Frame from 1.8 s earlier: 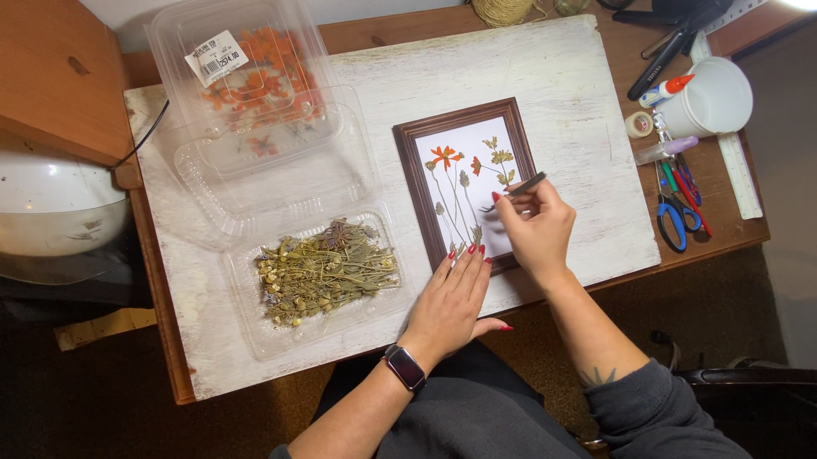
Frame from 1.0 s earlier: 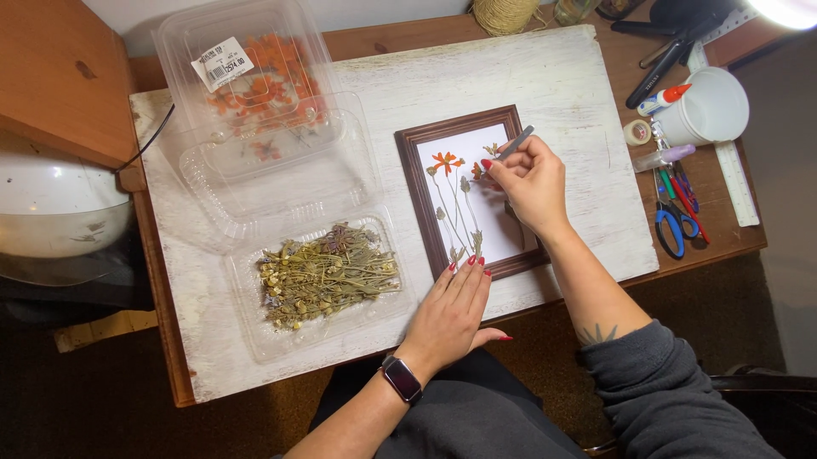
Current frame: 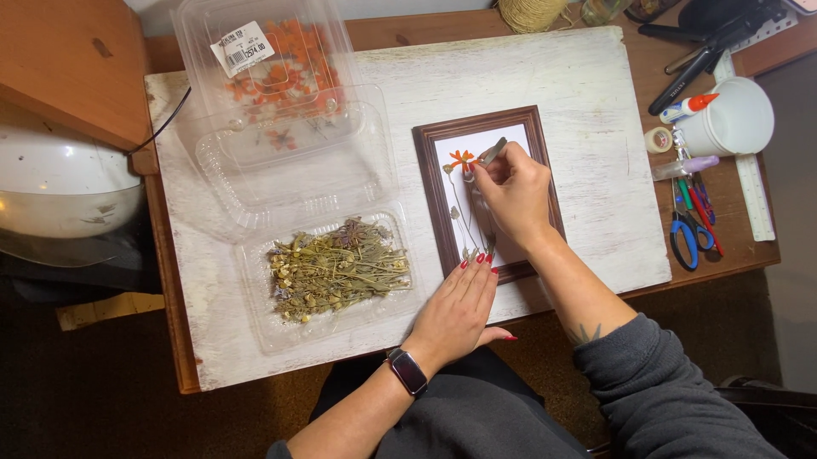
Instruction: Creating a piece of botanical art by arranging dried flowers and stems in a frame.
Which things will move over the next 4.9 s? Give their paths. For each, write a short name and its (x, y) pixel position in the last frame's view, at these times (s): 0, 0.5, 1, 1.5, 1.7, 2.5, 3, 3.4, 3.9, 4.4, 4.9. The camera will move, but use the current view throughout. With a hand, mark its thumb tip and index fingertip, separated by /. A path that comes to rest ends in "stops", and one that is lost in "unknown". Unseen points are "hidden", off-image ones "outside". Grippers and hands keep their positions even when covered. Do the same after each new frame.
dark metal tweezers: (488, 156) (491, 154) (495, 150) (489, 151) (488, 151) (489, 149) (491, 147) (514, 163) (525, 193) (527, 192) (519, 192)
right hand: (476, 164)/(489, 163) (477, 162)/(490, 164) (481, 162)/(495, 162) (475, 163)/(491, 162) (476, 163)/(488, 163) (476, 158)/(486, 157) (477, 158)/(486, 157) (499, 169)/(511, 164) (508, 203)/(521, 202) (509, 203)/(519, 199) (502, 203)/(515, 202)

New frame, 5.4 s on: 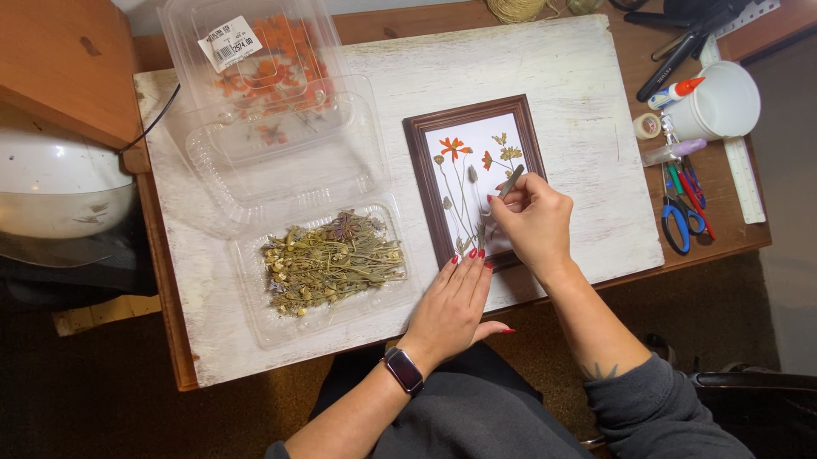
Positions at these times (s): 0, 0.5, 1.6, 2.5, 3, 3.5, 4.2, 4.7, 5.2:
dark metal tweezers: (507, 187) (500, 189) hidden hidden (577, 235) (471, 223) (438, 147) (321, 225) hidden
left hand: (509, 331)/(482, 265) (511, 331)/(483, 265) (512, 333)/(489, 267) (510, 335)/(488, 267) (444, 386)/(431, 340) (284, 397)/(272, 381) (139, 313)/(125, 295) outside outside
right hand: (493, 197)/(507, 196) (487, 199)/(502, 198) (495, 229)/(489, 201) (504, 223)/(499, 206) (576, 227)/(568, 247) (469, 230)/(464, 223) (441, 164)/(439, 177) (320, 239)/(323, 240) (310, 186)/(339, 193)

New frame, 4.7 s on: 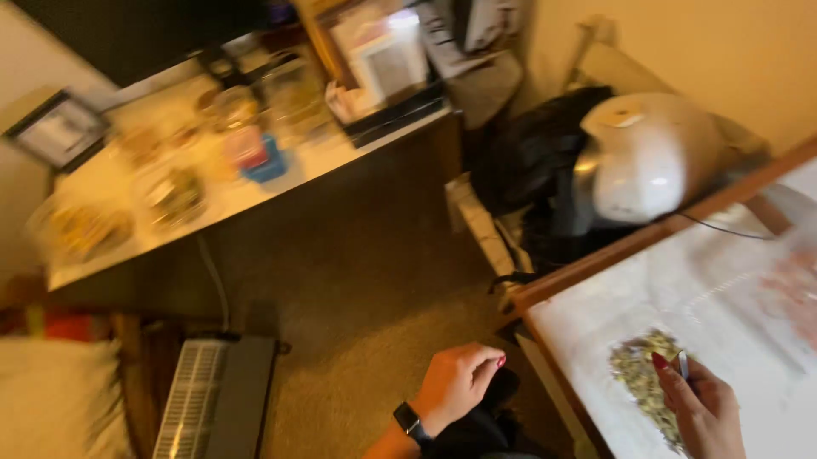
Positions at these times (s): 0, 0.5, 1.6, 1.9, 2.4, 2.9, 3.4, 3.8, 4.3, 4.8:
dark metal tweezers: (683, 367) hidden (319, 198) (293, 155) (279, 157) (288, 151) (245, 144) (245, 161) (254, 200) (265, 249)
round clear tub of dried flowers: (236, 108) (236, 108) (236, 108) (236, 108) (240, 119) (244, 96) (209, 91) (198, 86) (245, 113) (289, 156)
round clear plastic lid: (236, 105) (236, 105) (236, 105) (236, 105) (240, 118) (245, 97) (208, 78) (197, 74) (243, 91) (287, 143)
left hand: (499, 361)/(503, 356) (428, 398)/(425, 398) (184, 288)/(180, 287) (171, 262)/(166, 259) (165, 215)/(163, 215) (209, 153)/(210, 152) (204, 160)/(218, 158) (181, 124)/(215, 148) (242, 156)/(262, 171) (294, 206)/(315, 213)
right hand: (671, 371)/(662, 369) (676, 329)/(679, 354) (308, 206)/(316, 213) (282, 158)/(292, 163) (274, 157)/(284, 159) (282, 154)/(288, 163) (236, 143)/(238, 139) (239, 167)/(233, 154) (236, 200)/(243, 186) (272, 252)/(288, 247)

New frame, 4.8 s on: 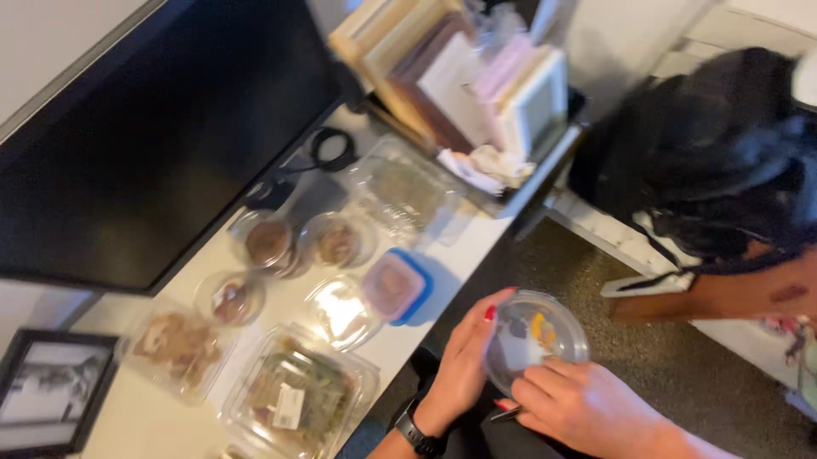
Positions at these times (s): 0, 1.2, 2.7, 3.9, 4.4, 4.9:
dark metal tweezers: (504, 414) hidden hidden outside outside outside
round clear tub of dried flowers: (536, 344) outside outside outside hidden outside
round clear plastic lid: (537, 340) outside outside outside stops
left hand: (493, 315)/(516, 296) outside outside outside outside outside
right hand: (515, 413)/(535, 398) outside outside outside outside outside

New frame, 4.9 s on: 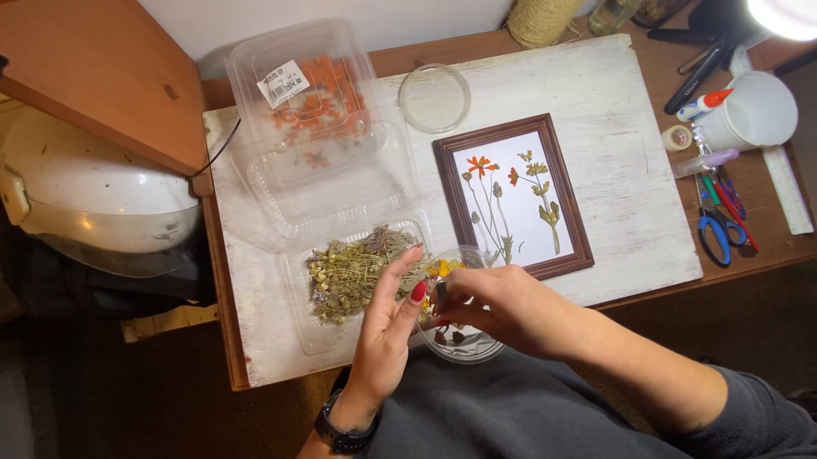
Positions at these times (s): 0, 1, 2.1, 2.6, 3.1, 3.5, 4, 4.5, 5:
dark metal tweezers: (442, 296) (508, 199) (467, 208) (481, 218) (477, 219) (501, 184) (572, 221) (557, 218) (555, 212)
round clear tub of dried flowers: (465, 310) (450, 308) (438, 324) (441, 323) (442, 321) (441, 322) (446, 315) stops
small reddish dried flower bud: (440, 337) (493, 254) hidden (515, 235) (514, 233) stops
left hand: (418, 290)/(417, 248) (405, 290)/(404, 257) (389, 310)/(389, 279) (393, 309)/(393, 278) (395, 307)/(396, 278) (394, 307)/(395, 277) (402, 294)/(407, 268) stops
right hand: (448, 323)/(456, 304) (506, 215)/(509, 210) (485, 208)/(480, 209) (501, 217)/(499, 218) (493, 226)/(494, 221) (511, 202)/(503, 195) (568, 223)/(568, 217) (554, 218)/(555, 220) (549, 213)/(550, 212)

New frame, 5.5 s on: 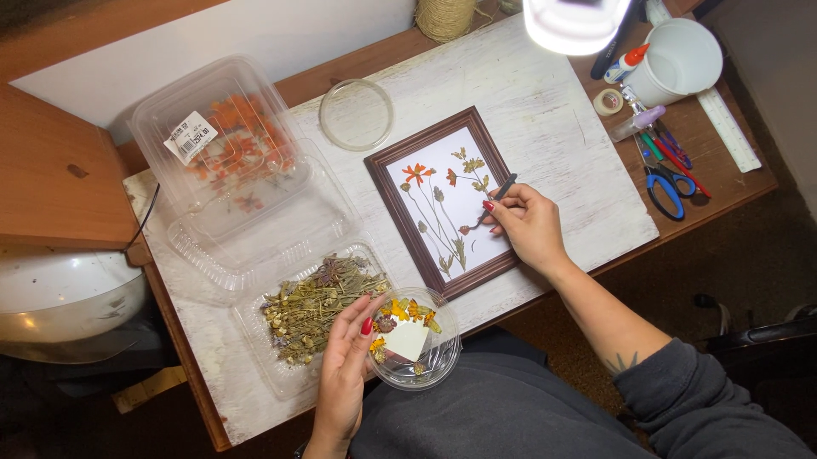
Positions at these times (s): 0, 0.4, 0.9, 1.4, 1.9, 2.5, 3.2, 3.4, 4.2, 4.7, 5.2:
dark metal tweezers: (494, 201) (501, 201) (513, 197) (497, 221) (482, 236) (480, 242) (565, 191) (509, 223) (484, 233) (542, 209) (515, 213)
right hand: (491, 206)/(492, 200) (497, 202)/(497, 195) (509, 198)/(508, 194) (496, 233)/(493, 229) (480, 247)/(474, 237) (486, 241)/(476, 235) (541, 206)/(542, 200) (497, 233)/(494, 226) (479, 240)/(482, 235) (529, 195)/(517, 222) (507, 224)/(508, 210)

